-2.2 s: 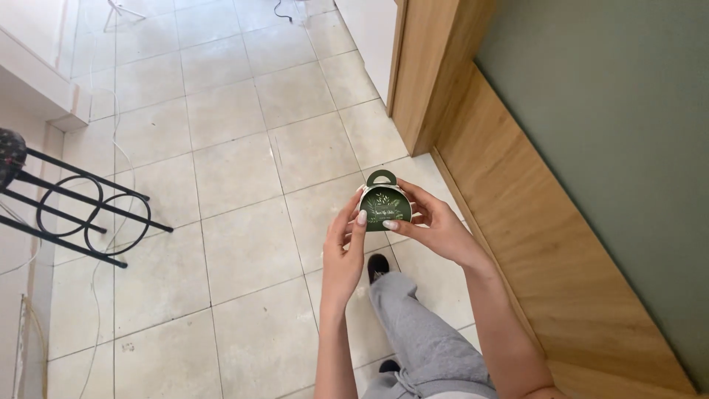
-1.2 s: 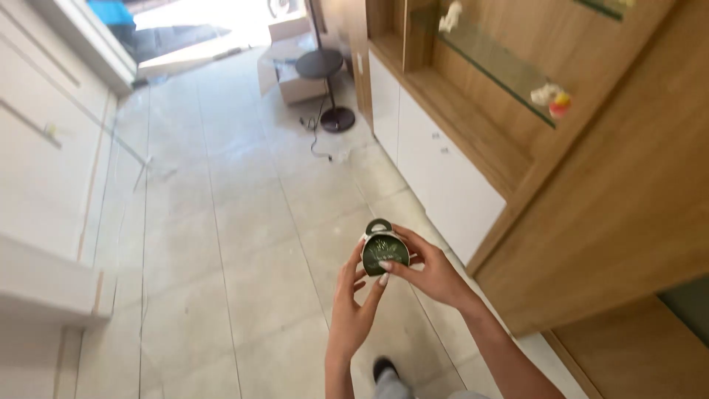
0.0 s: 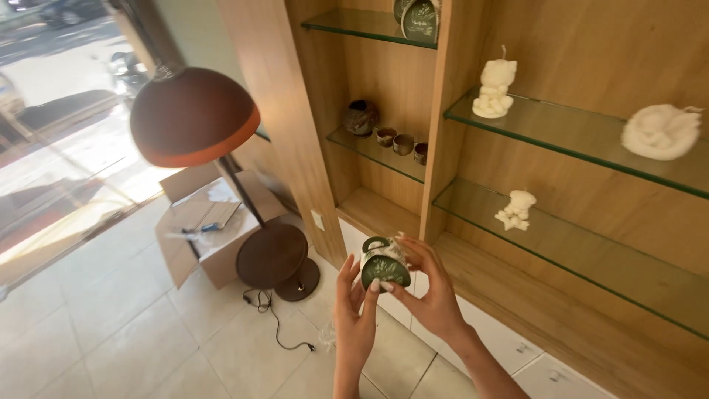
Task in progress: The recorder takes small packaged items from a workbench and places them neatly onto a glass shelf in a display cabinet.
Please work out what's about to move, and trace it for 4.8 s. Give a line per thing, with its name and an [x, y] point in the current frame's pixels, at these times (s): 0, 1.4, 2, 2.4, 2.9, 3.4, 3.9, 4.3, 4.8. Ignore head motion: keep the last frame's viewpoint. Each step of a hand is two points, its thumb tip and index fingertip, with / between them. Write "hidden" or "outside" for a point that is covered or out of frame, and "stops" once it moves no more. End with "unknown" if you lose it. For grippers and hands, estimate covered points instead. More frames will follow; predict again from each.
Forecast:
green leaf-print gift box: [383, 266] [399, 27] [400, 23] [401, 23] [401, 23] hidden hidden hidden hidden
left hand: [374, 283]/[350, 253] [383, 37]/[381, 5] [383, 31]/[385, 5] [359, 65]/[347, 30] [454, 188]/[463, 165] outside unknown
right hand: [388, 284]/[401, 239] [396, 42]/[418, 32] [400, 44]/[415, 21] [402, 93]/[413, 75] [503, 272]/[539, 284] unknown

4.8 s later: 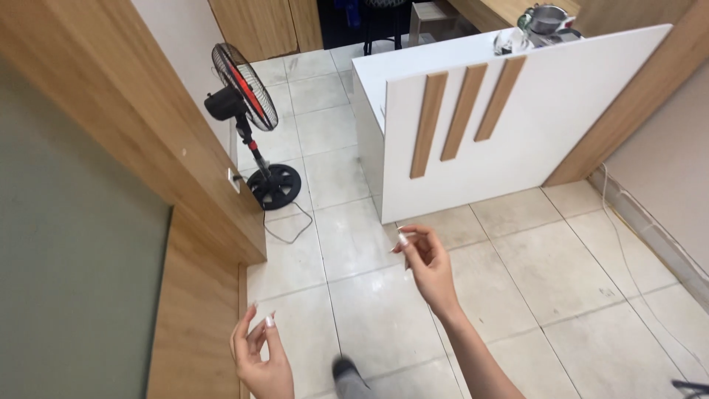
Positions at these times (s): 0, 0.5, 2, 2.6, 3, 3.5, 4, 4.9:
green leaf-print gift box: hidden hidden [543, 18] [543, 18] [543, 18] [543, 18] [541, 18] outside
left hand: [267, 324]/[250, 310] [259, 137]/[259, 131] outside outside outside outside [536, 11]/[542, 10] [510, 21]/[533, 26]
right hand: [404, 241]/[402, 231] [334, 86]/[337, 81] outside outside outside outside [545, 3]/[553, 1] outside

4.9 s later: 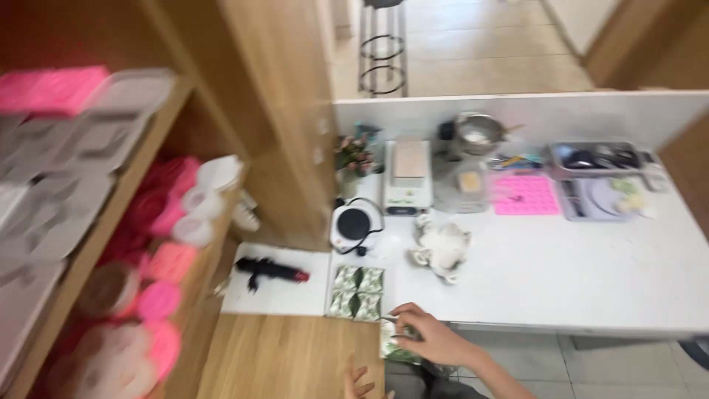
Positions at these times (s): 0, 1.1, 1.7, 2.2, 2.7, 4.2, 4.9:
green leaf-print gift box: [399, 341] outside outside outside outside outside outside
left hand: [385, 384]/[340, 358] outside outside outside outside outside outside
right hand: [395, 343]/[403, 338] outside outside outside outside outside outside

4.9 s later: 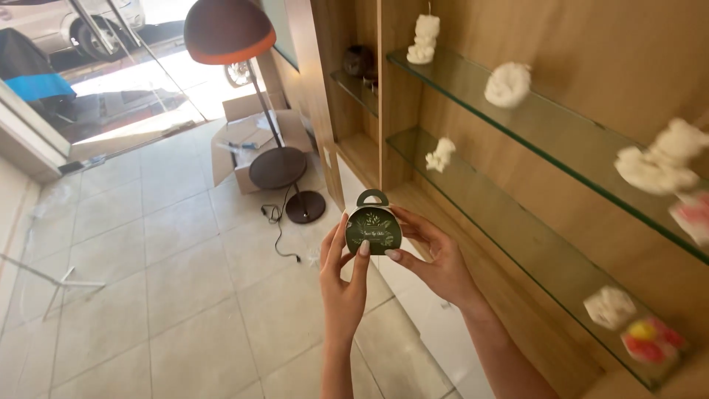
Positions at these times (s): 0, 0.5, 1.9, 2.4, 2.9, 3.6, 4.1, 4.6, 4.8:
green leaf-print gift box: [372, 225] [298, 75] outside outside outside hidden hidden hidden hidden
left hand: [365, 245]/[347, 215] [303, 97]/[297, 78] outside outside outside [318, 140]/[343, 143] outside unknown
right hand: [390, 253]/[394, 206] [314, 107]/[329, 81] outside outside [281, 10]/outside [299, 222]/[314, 220] outside unknown

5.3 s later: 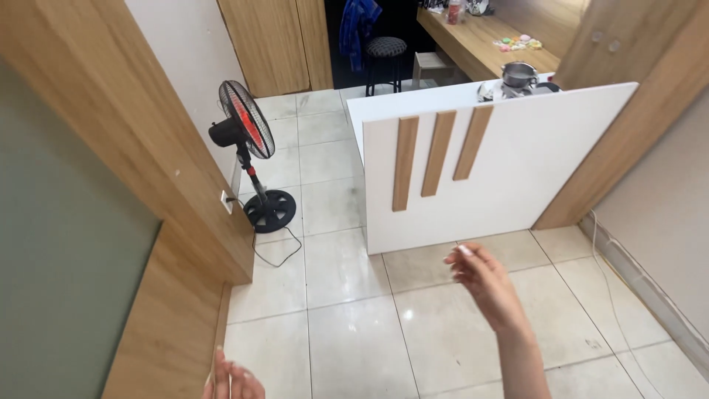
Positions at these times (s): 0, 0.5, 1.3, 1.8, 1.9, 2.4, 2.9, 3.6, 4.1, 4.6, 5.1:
right hand: [470, 252]/[460, 250] [328, 134]/[323, 139] [349, 30]/[347, 30] [378, 9]/[376, 11] [381, 8]/[379, 9] [421, 21]/[422, 21] [459, 25]/[460, 26] [503, 31]/[503, 34] [503, 30]/[504, 31] [495, 32]/[496, 33] [496, 30]/[498, 31]

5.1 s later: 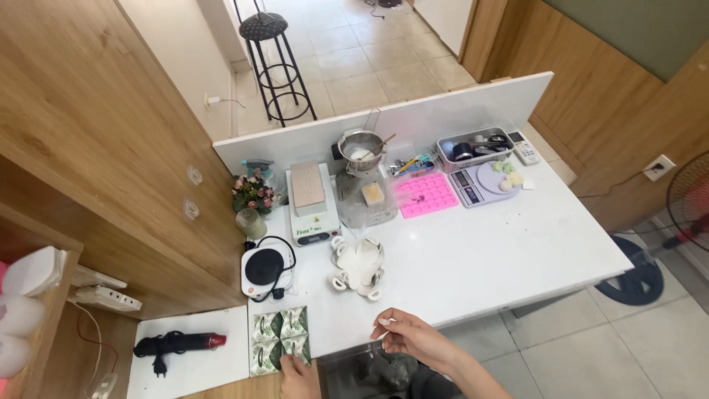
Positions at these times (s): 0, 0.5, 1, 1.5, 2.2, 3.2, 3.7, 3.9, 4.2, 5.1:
green leaf-print gift box: [295, 350] [368, 347] [556, 306] outside outside [611, 101] [556, 22] [519, 8] outside outside
left hand: [296, 356]/[288, 355] [354, 354]/[355, 346] [551, 306]/[548, 302] outside outside [598, 105]/[582, 111] unknown
right hand: [386, 317]/[379, 325] [412, 322]/[405, 327] [580, 303]/[555, 288] outside outside [637, 77]/[619, 79] [567, 16]/[548, 19] [529, 2]/[511, 10] outside outside

